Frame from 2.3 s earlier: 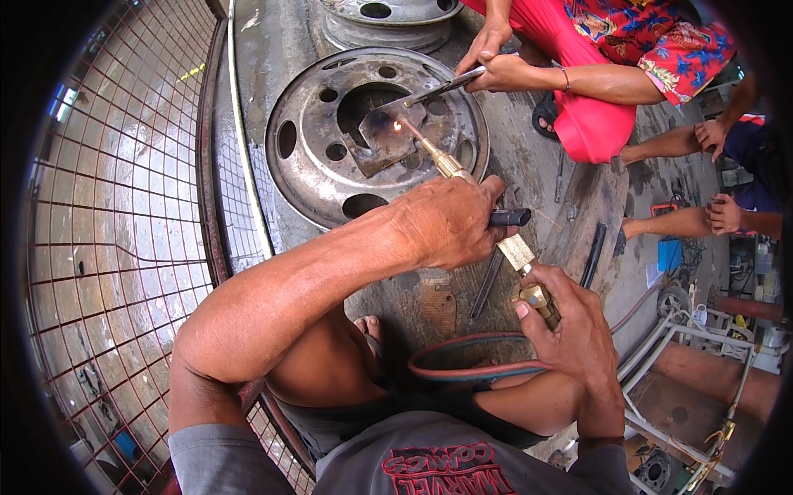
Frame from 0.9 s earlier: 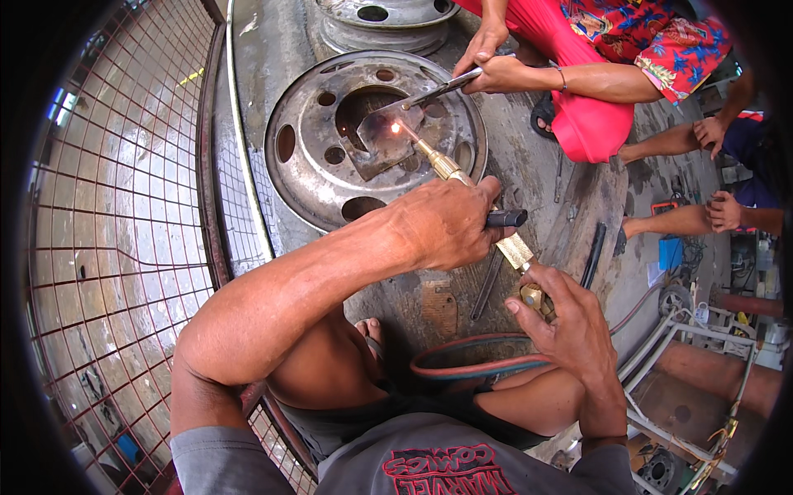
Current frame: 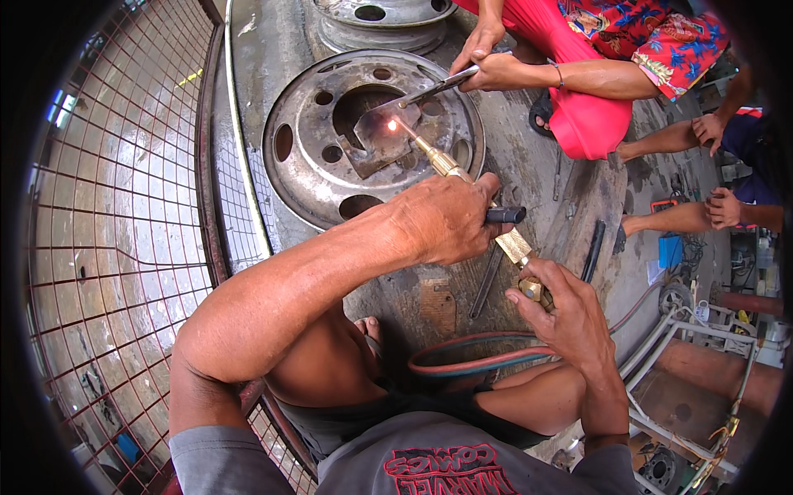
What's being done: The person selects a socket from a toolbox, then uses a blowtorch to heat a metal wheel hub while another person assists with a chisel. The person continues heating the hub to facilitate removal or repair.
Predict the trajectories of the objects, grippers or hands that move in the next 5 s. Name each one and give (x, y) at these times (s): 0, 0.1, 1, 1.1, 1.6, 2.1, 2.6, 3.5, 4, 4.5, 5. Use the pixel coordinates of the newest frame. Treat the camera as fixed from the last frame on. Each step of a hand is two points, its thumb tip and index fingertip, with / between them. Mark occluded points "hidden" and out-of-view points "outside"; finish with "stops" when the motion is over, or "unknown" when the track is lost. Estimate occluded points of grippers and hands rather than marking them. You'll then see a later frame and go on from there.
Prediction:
right hand: (513, 297)/(526, 263) (513, 298)/(526, 263) (524, 281)/(530, 257) stops

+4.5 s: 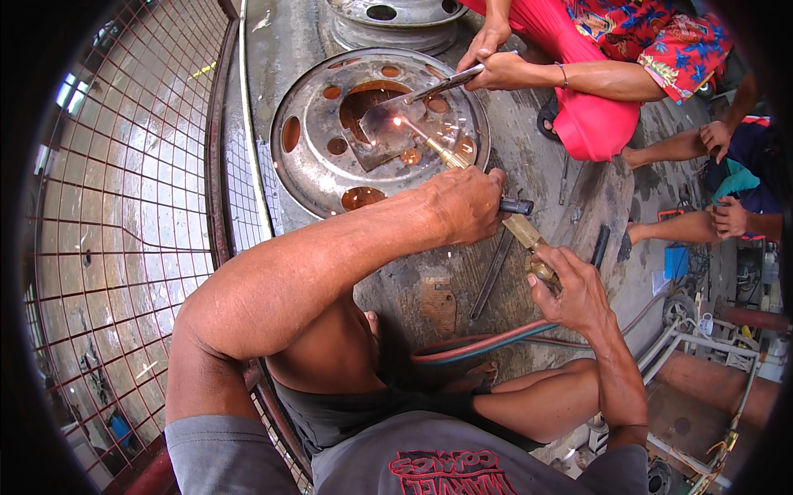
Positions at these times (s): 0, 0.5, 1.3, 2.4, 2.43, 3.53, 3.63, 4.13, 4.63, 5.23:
brass gas torch: (515, 224) (515, 224) (522, 200) (520, 196) (519, 196) (524, 199) (525, 201) (524, 199) (514, 223) (510, 225)
dark lighter: (515, 207) (515, 207) (517, 179) (510, 179) (510, 179) (511, 183) (512, 184) (513, 181) (508, 205) (506, 210)
left hand: (498, 219)/(481, 192) (497, 218)/(481, 192) (510, 192)/(479, 169) (504, 191)/(475, 172) (503, 191)/(474, 171) (501, 197)/(476, 170) (501, 197)/(477, 169) (505, 194)/(482, 169) (493, 214)/(483, 192) (490, 215)/(482, 197)
right hand: (535, 278)/(537, 253) (531, 280)/(539, 252) (549, 268)/(555, 227) (550, 276)/(559, 226) (549, 275)/(558, 227) (566, 270)/(558, 225) (564, 271)/(557, 226) (546, 268)/(553, 223) (524, 283)/(537, 246) (520, 282)/(533, 253)

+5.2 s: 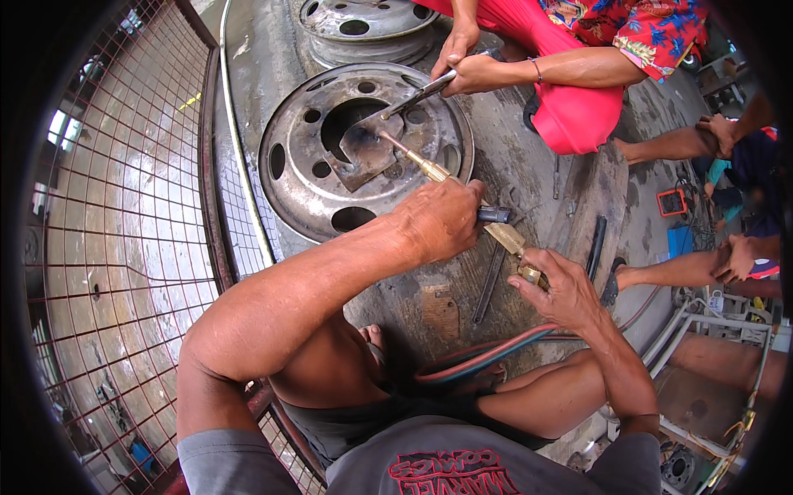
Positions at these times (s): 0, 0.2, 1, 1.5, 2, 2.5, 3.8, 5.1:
brass gas torch: (497, 230) (498, 232) (447, 141) (449, 149) (490, 170) (455, 244) (446, 249) (449, 253)
dark lighter: (492, 215) (493, 217) (290, 86) (309, 75) (444, 208) (448, 205) (442, 215) (451, 218)
left hand: (476, 223)/(466, 204) (475, 225)/(466, 207) (306, 101)/(297, 99) (315, 67)/(306, 101) (476, 199)/(440, 189) (467, 217)/(443, 201) (452, 226)/(435, 210) (451, 229)/(441, 211)
right hand: (514, 285)/(524, 255) (515, 287)/(526, 257) (505, 268)/(517, 245) (501, 271)/(513, 248) (522, 286)/(534, 268) (463, 322)/(480, 300) (457, 321)/(467, 303) (455, 322)/(466, 301)

